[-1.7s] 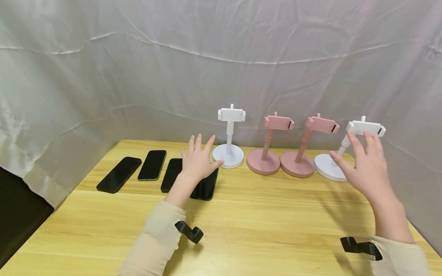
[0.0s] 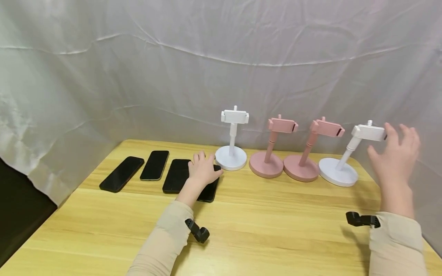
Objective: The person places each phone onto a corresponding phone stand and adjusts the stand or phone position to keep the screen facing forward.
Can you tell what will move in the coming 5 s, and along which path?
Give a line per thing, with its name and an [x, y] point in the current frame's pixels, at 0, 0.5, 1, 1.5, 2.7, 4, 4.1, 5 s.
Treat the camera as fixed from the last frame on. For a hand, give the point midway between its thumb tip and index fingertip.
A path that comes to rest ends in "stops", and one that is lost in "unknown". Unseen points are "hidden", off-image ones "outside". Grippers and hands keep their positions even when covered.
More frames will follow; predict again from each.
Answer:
black smartphone: [209, 184] [209, 184] [208, 184] [208, 184] [211, 180] [214, 175] [214, 174] [216, 169]
left hand: [221, 163] [221, 166] [220, 168] [219, 168] [220, 161] [223, 157] [223, 157] [224, 153]

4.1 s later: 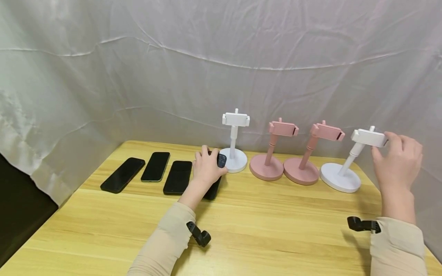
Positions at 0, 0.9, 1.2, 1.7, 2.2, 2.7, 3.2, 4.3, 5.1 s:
black smartphone: [215, 176] [217, 171] [218, 170] [220, 168] [222, 168] [225, 167] [228, 167] [236, 167] [247, 170]
left hand: [224, 159] [225, 155] [226, 154] [229, 153] [231, 152] [234, 151] [237, 150] [246, 152] [258, 158]

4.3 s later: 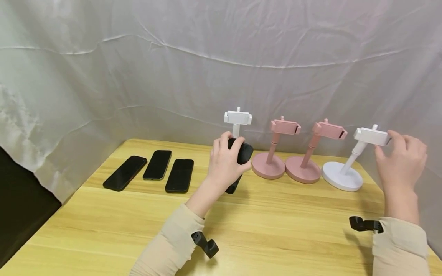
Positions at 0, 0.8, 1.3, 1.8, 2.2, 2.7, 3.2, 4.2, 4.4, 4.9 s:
black smartphone: [238, 166] [249, 169] [254, 167] [261, 169] [268, 169] [274, 168] [281, 166] [298, 160] [299, 158] [304, 157]
left hand: [248, 150] [260, 157] [266, 156] [275, 156] [282, 157] [287, 156] [293, 155] [311, 150] [311, 147] [318, 147]

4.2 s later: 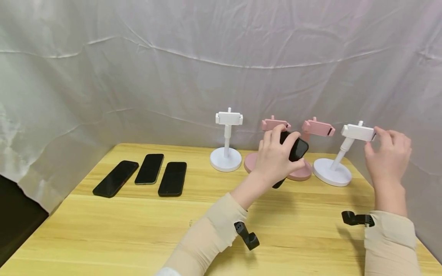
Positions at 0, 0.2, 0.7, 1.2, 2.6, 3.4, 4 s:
black smartphone: [289, 158] [290, 156] [295, 155] [304, 158] [326, 157] [331, 154] [339, 154]
white phone stand: [342, 153] [341, 153] [342, 153] [342, 153] [346, 151] [346, 153] [345, 163]
left hand: [301, 148] [301, 145] [307, 144] [316, 149] [338, 148] [345, 144] [354, 145]

